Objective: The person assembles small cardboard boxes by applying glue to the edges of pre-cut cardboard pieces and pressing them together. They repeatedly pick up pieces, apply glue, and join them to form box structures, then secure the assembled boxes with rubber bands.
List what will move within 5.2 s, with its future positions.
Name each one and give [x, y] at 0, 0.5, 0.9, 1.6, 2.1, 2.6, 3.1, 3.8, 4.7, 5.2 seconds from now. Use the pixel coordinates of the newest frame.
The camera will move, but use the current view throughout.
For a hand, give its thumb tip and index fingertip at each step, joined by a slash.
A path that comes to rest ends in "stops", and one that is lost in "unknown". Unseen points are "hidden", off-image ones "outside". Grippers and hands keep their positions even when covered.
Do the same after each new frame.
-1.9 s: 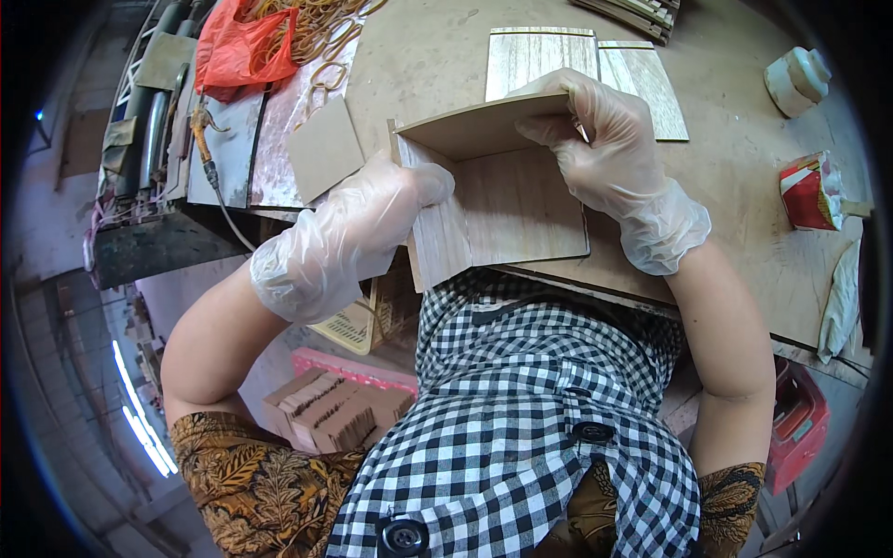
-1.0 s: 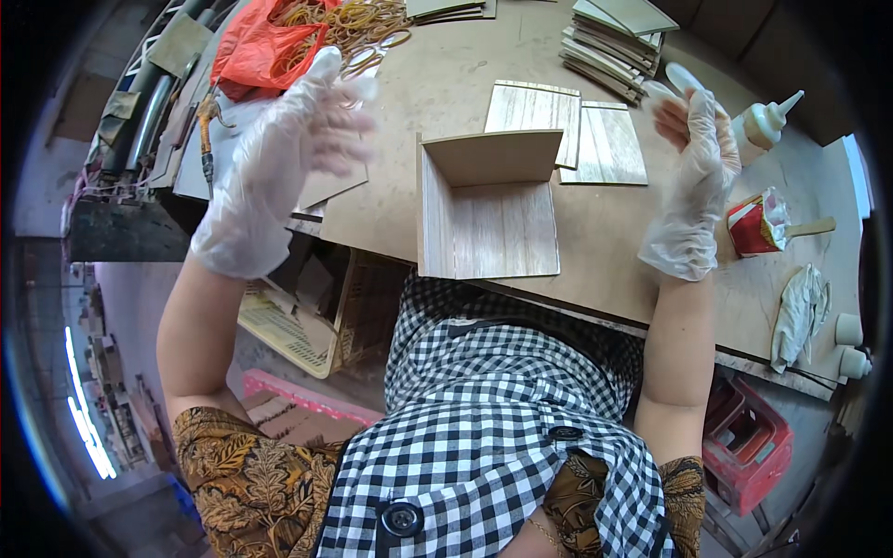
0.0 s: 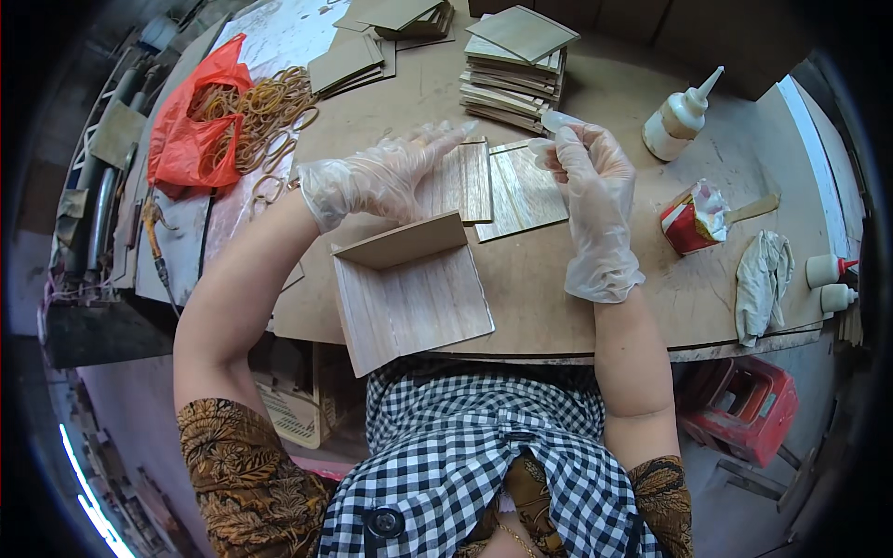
partly assembled cardboard box: [409, 290] [409, 290] [409, 290] [409, 290] [409, 292] [416, 291] [426, 292] [436, 294] [421, 289] [421, 289]
wood-grain cardboard panel: [453, 181] [425, 133] [465, 84] [544, 262] [513, 256] [484, 269] [475, 270] stops
left hand: [430, 228]/[466, 124] [430, 203]/[408, 71] [462, 179]/[444, 17] [281, 218]/[346, 185] [312, 246]/[376, 223] [325, 261]/[379, 226] [326, 250]/[386, 226] [321, 260]/[396, 222] [340, 168]/[347, 144] [477, 203]/[469, 137]
right hand: [562, 130]/[554, 124] [547, 137]/[540, 127] [466, 160]/[460, 150] [556, 292]/[546, 287] [522, 301]/[521, 309] [505, 311]/[499, 298] [496, 308]/[495, 292] [508, 317]/[488, 255] [556, 340]/[588, 256] [566, 316]/[585, 259]

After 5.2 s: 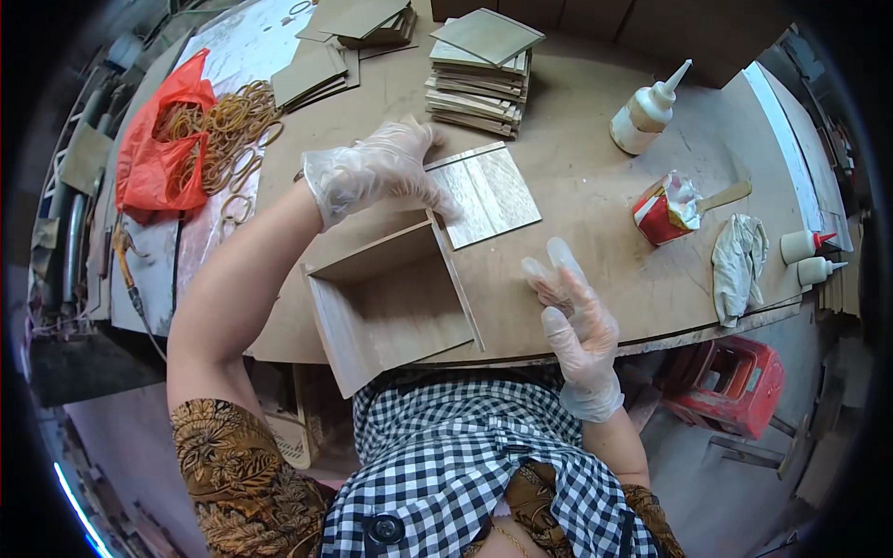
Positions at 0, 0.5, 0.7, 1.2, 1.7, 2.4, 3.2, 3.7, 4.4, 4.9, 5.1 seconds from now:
wood-grain cardboard panel: [484, 194] [486, 195] [487, 191] [585, 105] [391, 274] [346, 308] [219, 424] [327, 341] [363, 305] [353, 313] [370, 308]
left hand: [448, 209]/[436, 144] [450, 208]/[441, 163] [470, 174]/[452, 150] [481, 98]/[472, 74] [345, 400]/[292, 245] [384, 459]/[169, 254] [332, 537]/[139, 278] [354, 457]/[214, 262] [386, 412]/[307, 253] [386, 410]/[301, 253] unknown
right hand: [547, 316]/[561, 258] [549, 294]/[558, 248] [551, 294]/[557, 251] [581, 198]/[578, 161] [462, 285]/[399, 245] [400, 337]/[352, 285] [390, 475]/[279, 247] [431, 428]/[300, 224] [449, 372]/[329, 226] [425, 389]/[350, 235] [426, 388]/[359, 239]

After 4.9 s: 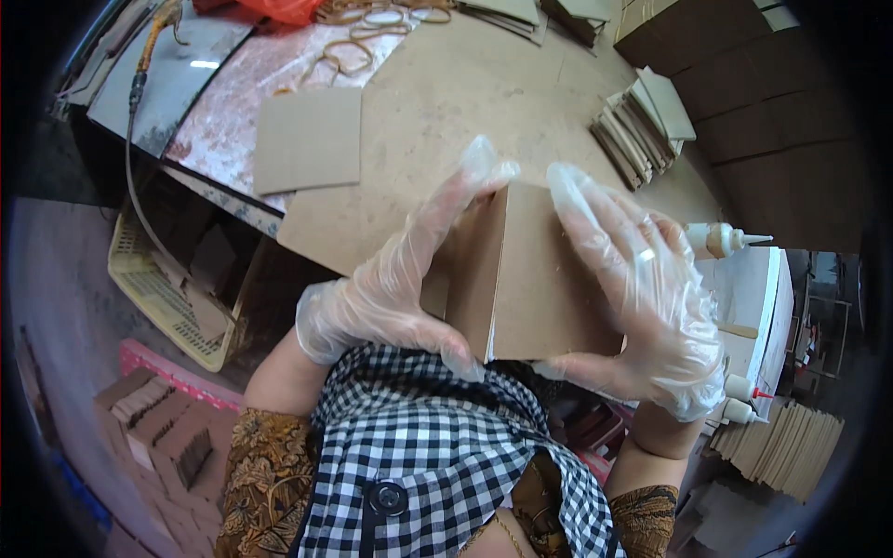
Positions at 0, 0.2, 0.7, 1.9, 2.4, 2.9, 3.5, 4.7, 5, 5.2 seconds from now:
wood-grain cardboard panel: [553, 275] [551, 275] [552, 276] [552, 280] [551, 280] [551, 279] [551, 284] [578, 283] stops
right hand: [546, 373]/[575, 197] [544, 372]/[576, 206] [539, 377]/[573, 212] [535, 378]/[567, 220] [523, 381]/[567, 219] [555, 372]/[562, 212] [561, 364]/[562, 213] [561, 401]/[620, 239] [568, 374]/[614, 215] [566, 376]/[616, 217]

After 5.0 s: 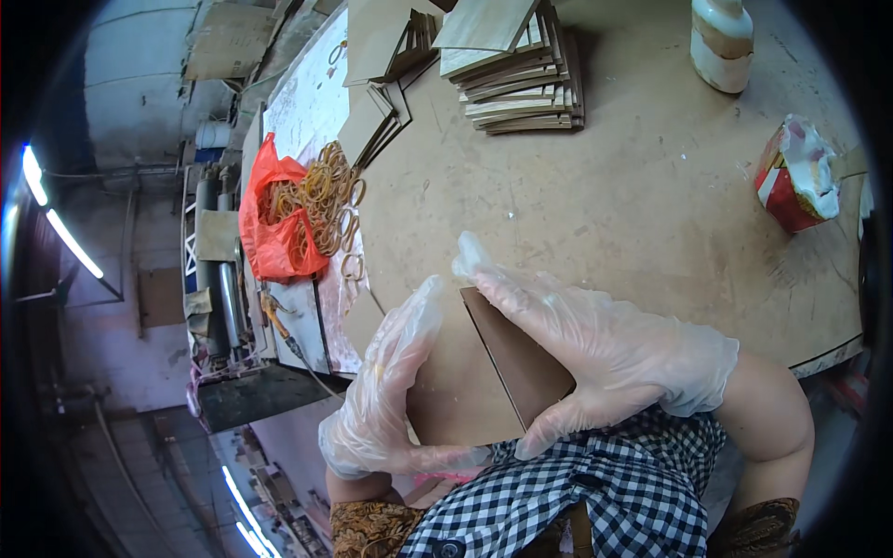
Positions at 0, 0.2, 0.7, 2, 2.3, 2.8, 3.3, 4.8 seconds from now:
left hand: [487, 458]/[431, 317] [491, 455]/[426, 318] [492, 454]/[428, 323] [484, 438]/[447, 316] [481, 439]/[446, 315] [473, 439]/[451, 321] [477, 444]/[449, 320] [485, 443]/[452, 329]
right hand: [529, 442]/[482, 265] [528, 445]/[482, 266] [533, 452]/[473, 274] [532, 436]/[457, 270] stops

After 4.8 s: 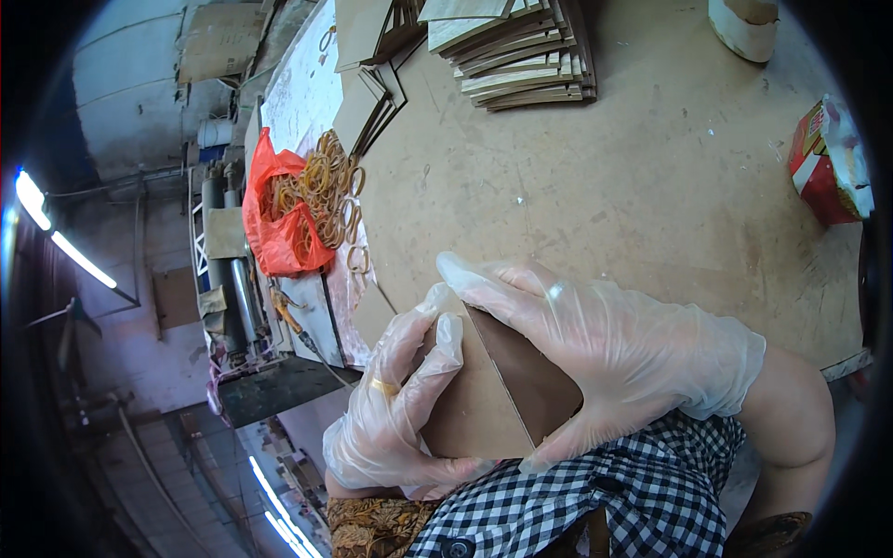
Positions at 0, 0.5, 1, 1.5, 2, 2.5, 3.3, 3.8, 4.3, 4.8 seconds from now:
partly assembled cardboard box: [497, 384] [503, 387] [472, 379] [496, 365] [492, 366] [496, 369] [487, 373] [487, 371] [516, 332] [525, 327]
wood-grain cardboard panel: [469, 391] [480, 392] [469, 377] [492, 362] [489, 365] [493, 367] [484, 371] [483, 366] [513, 327] [524, 324]
left hand: [496, 451]/[456, 335] [480, 452]/[464, 329] [434, 485]/[363, 344] [483, 455]/[412, 342] [476, 457]/[412, 348] [472, 468]/[413, 340] [471, 470]/[407, 346] [472, 459]/[405, 329] [401, 363]/[429, 297] [447, 342]/[460, 298]
right hand: [534, 455]/[459, 272] [543, 450]/[456, 271] [577, 470]/[456, 272] [567, 473]/[475, 276] [543, 483]/[472, 262] [566, 473]/[467, 296] [562, 480]/[459, 295] [564, 468]/[464, 288] [555, 260]/[506, 233] [532, 275]/[502, 264]

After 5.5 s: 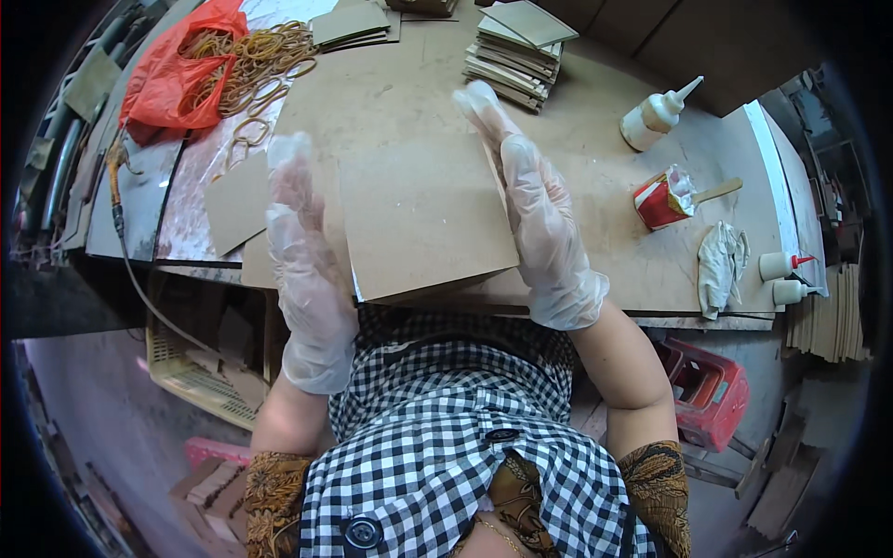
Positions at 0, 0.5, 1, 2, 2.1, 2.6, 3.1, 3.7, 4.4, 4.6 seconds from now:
white cloth rag: [721, 266] [721, 266] [721, 266] [735, 276] [718, 319] [364, 305] [372, 308] [396, 344] [376, 306] [383, 315]
left hand: [277, 220]/[297, 156] [327, 223]/[382, 159] [285, 230]/[339, 157] [385, 345]/[341, 160] [390, 341]/[364, 172] [404, 309]/[399, 188] [410, 296]/[401, 191] [413, 315]/[396, 183] [412, 287]/[397, 189] [412, 291]/[395, 184]
right hand: [515, 144]/[475, 105] [483, 158]/[449, 113] [577, 135]/[522, 93] [737, 268]/[733, 252] [744, 300]/[737, 275] [387, 267]/[353, 234] [371, 301]/[371, 273] [424, 362]/[408, 327] [382, 289]/[397, 285] [399, 314]/[394, 294]

